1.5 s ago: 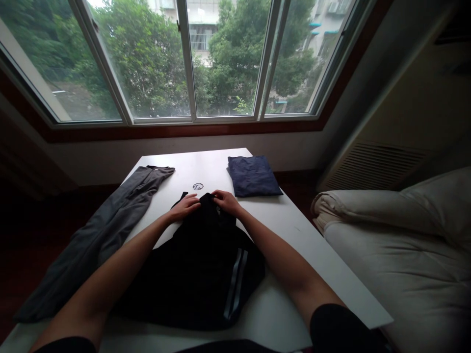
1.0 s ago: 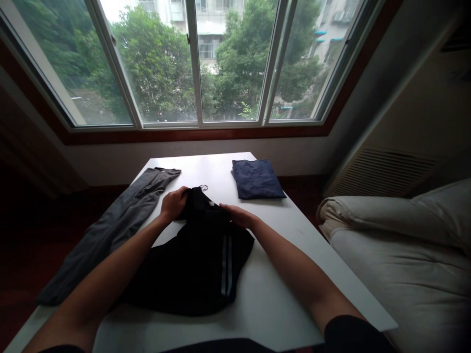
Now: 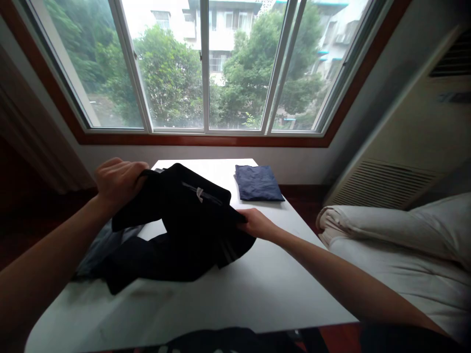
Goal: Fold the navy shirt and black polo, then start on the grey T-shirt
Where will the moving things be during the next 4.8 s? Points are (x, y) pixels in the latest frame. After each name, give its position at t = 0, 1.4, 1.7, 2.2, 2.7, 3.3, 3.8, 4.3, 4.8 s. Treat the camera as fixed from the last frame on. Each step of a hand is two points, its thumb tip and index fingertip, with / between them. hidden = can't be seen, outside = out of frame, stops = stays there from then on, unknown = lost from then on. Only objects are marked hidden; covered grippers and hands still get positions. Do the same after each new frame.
black polo shirt: (184, 230) (204, 208) (208, 251) (208, 244) (206, 234) (205, 230) (202, 227) (203, 235) (202, 238)
left hand: (149, 172)/(146, 172) (102, 96)/(92, 94) (183, 183)/(179, 181) (194, 201)/(190, 195) unknown
right hand: (239, 226)/(238, 225) (274, 107)/(275, 115) (235, 178)/(240, 173) (214, 201)/(215, 192) (212, 194)/(215, 187) (212, 188)/(213, 185) (224, 243)/(219, 240) (238, 264)/(233, 265) (248, 313)/(246, 292)

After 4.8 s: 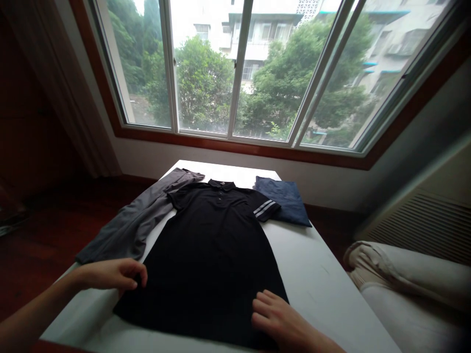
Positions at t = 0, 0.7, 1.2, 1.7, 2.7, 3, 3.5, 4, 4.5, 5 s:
black polo shirt: (212, 250) (212, 256) (214, 254) (214, 254) (214, 254) (214, 254) (214, 254) (216, 246) (215, 241) (214, 240)
left hand: (136, 292)/(143, 290) (142, 282)/(145, 282) (198, 214)/(199, 206) (198, 202)/(192, 196) (213, 203)/(207, 194) unknown
right hand: outside/(258, 337) (259, 329)/(259, 334) (238, 215)/(238, 212) (238, 201)/(242, 198) (237, 204)/(242, 200) (237, 203)/(242, 198) (244, 197)/(243, 196) (269, 201)/(276, 200) (261, 191)/(262, 190) (242, 187)/(242, 190)

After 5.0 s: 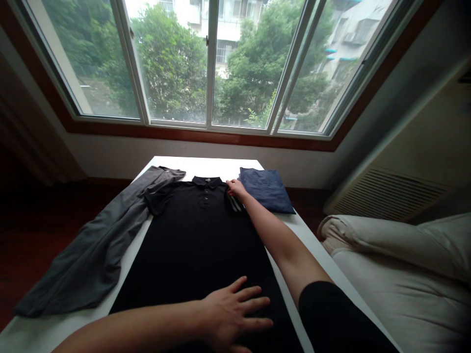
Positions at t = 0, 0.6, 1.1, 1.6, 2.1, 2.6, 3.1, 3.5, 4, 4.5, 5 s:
left hand: outside/(277, 326) outside/(276, 324) outside/(274, 323) outside/(273, 323) (223, 243)/(229, 237) (156, 198)/(148, 198) (176, 186)/(173, 189) (190, 200)/(184, 193) (192, 198)/(192, 197) (195, 198)/(194, 193) (185, 193)/(179, 188)
right hand: (227, 183)/(226, 186) (219, 198)/(225, 191) (221, 196)/(227, 190) (219, 198)/(223, 192) (222, 203)/(221, 196) (225, 202)/(223, 197) (225, 202)/(224, 199) stops

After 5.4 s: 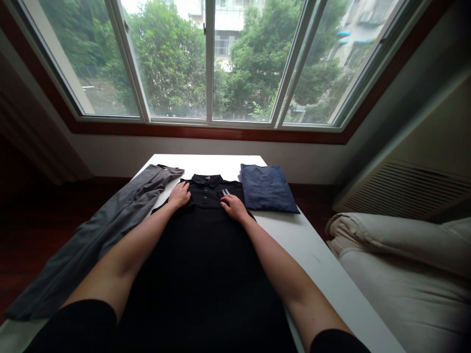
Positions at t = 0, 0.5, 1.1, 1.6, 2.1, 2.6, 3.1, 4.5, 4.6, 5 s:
black polo shirt: (203, 253) (203, 253) (203, 253) (203, 253) (199, 247) (200, 244) (192, 244) (179, 254) stops
left hand: (189, 192)/(188, 184) (193, 189)/(186, 182) (182, 192)/(176, 186) (186, 201)/(183, 193) (256, 305)/(263, 289) (278, 333)/(281, 327) (265, 343)/(271, 342) outside/(245, 333) outside/(251, 335) (182, 214)/(189, 211)
right hand: (222, 203)/(220, 200) (219, 198)/(223, 192) (224, 191)/(229, 186) (226, 194)/(228, 188) (231, 180)/(230, 180) (234, 185)/(237, 177) (228, 176)/(229, 172) (199, 188)/(206, 179) (200, 189)/(207, 181) (189, 201)/(189, 200)

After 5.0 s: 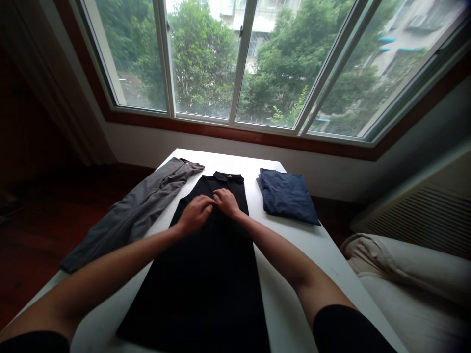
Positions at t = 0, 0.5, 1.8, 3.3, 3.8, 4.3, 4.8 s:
black polo shirt: (209, 247) (212, 240) (231, 238) (226, 240) stops
left hand: (211, 207)/(217, 205) (202, 185)/(203, 179) (223, 176)/(220, 176) (219, 184)/(217, 178) (223, 186)/(217, 179) (223, 182)/(221, 182) (229, 209)/(229, 197)
right hand: (214, 196)/(212, 195) (134, 310)/(139, 288) (211, 327)/(199, 325) (208, 300)/(203, 292) (203, 324)/(192, 286) (203, 332)/(190, 296) (224, 296)/(214, 267)

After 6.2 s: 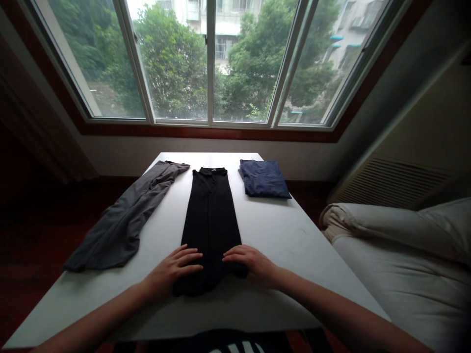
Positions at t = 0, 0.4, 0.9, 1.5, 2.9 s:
black polo shirt: (211, 227) (216, 239) (217, 236) (215, 232) (214, 241)
left hand: (184, 285)/(204, 272) (193, 313)/(217, 308) (198, 194)/(198, 196) (194, 224)/(195, 214) (180, 288)/(195, 278)
right hand: (237, 275)/(222, 265) (256, 299)/(239, 299) (232, 193)/(232, 195) (237, 222)/(236, 216) (250, 283)/(252, 281)

